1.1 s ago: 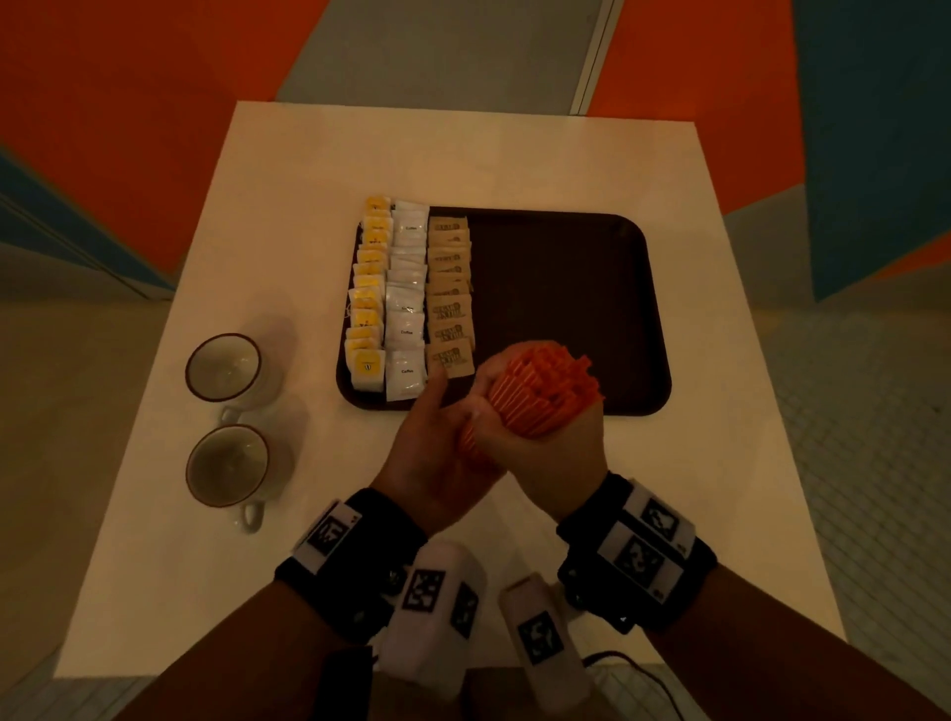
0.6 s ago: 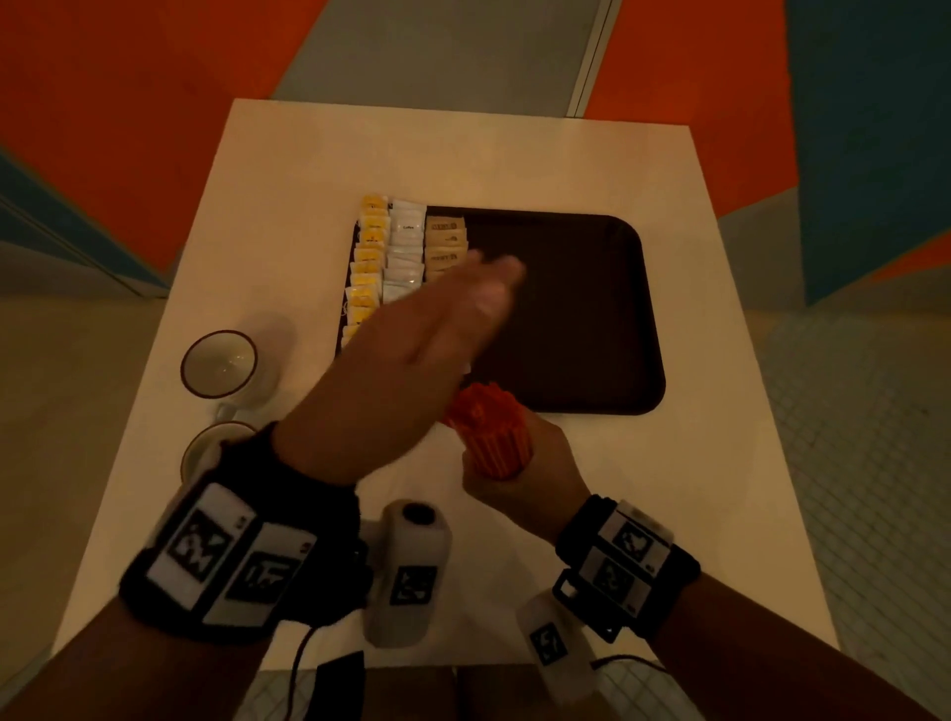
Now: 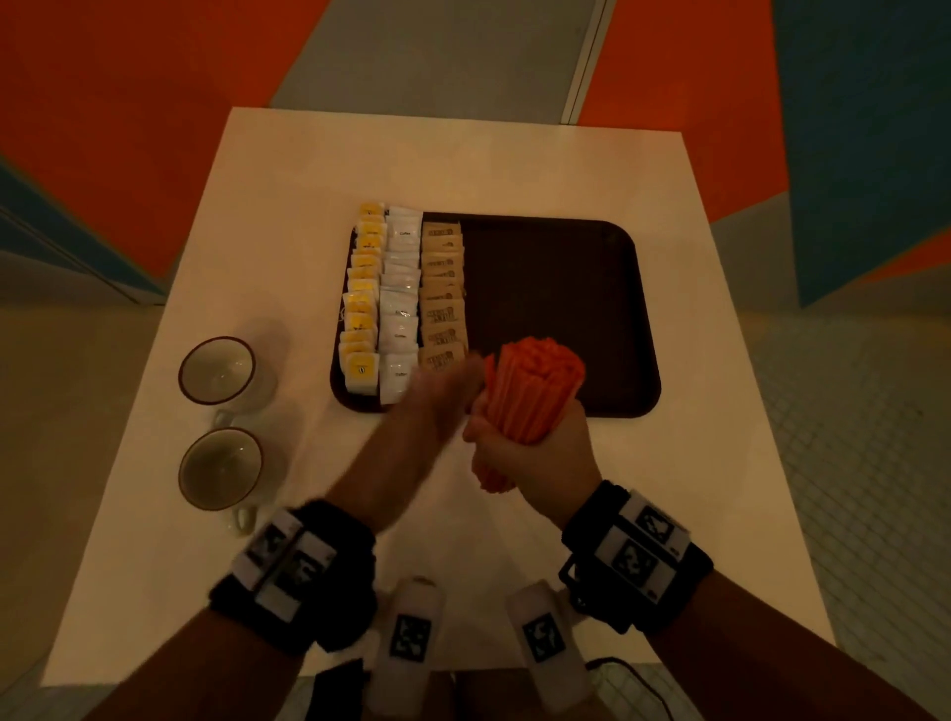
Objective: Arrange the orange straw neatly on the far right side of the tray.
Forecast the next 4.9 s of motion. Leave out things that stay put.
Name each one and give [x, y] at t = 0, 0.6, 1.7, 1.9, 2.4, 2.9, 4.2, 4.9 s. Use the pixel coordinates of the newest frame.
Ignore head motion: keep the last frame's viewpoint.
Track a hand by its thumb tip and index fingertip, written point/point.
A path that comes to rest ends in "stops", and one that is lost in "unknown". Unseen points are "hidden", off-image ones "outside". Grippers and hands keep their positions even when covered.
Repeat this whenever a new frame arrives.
bundle of orange straws: [523, 404] [494, 430] [538, 344] [549, 306] [539, 272] [537, 287] stops
left hand: [442, 346]/[500, 351] [473, 344]/[503, 318] [529, 335]/[536, 327] [544, 297]/[548, 299] [533, 267]/[542, 273] [516, 282]/[514, 289] [504, 273]/[500, 283] [441, 413]/[455, 393]
right hand: [465, 425]/[474, 407] [434, 467]/[444, 440] [506, 369]/[531, 322] [523, 331]/[541, 294] [527, 278]/[529, 287] [556, 282]/[557, 289] [572, 306]/[576, 286] [574, 387]/[571, 382]

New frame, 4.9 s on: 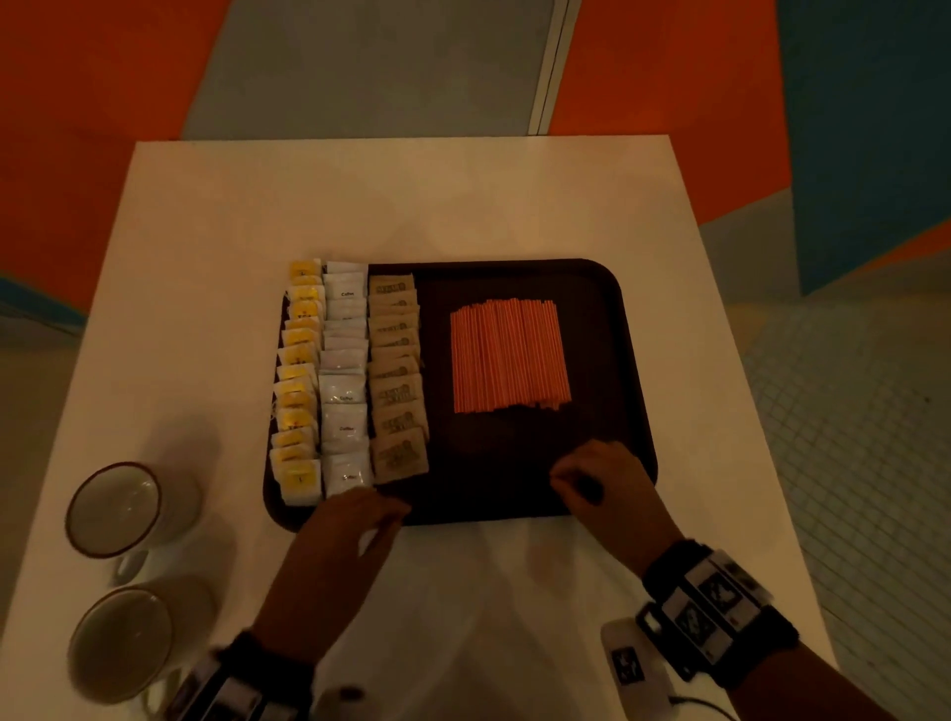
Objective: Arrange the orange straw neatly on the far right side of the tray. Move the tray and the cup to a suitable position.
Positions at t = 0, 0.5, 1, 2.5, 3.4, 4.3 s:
bundle of orange straws: [508, 354] [507, 356] [522, 301] [518, 215] stops
dark brown tray with sachets: [458, 387] [463, 387] [478, 326] [483, 235] stops
white cup with dark rim: [122, 510] [122, 510] [122, 510] [122, 510] [118, 511] [151, 467]
white cup with brown rim: [128, 641] [128, 641] [128, 641] [128, 641] [132, 640] [234, 495]
left hand: [395, 537]/[409, 514] [323, 563]/[331, 531] [352, 482]/[361, 459] [316, 512]/[335, 473] [102, 583]/[122, 575] [130, 527]/[153, 526]
right hand: [554, 483]/[551, 478] [560, 517]/[545, 506] [567, 446]/[558, 444] [569, 475]/[552, 464] outside/[159, 692] [229, 553]/[241, 592]

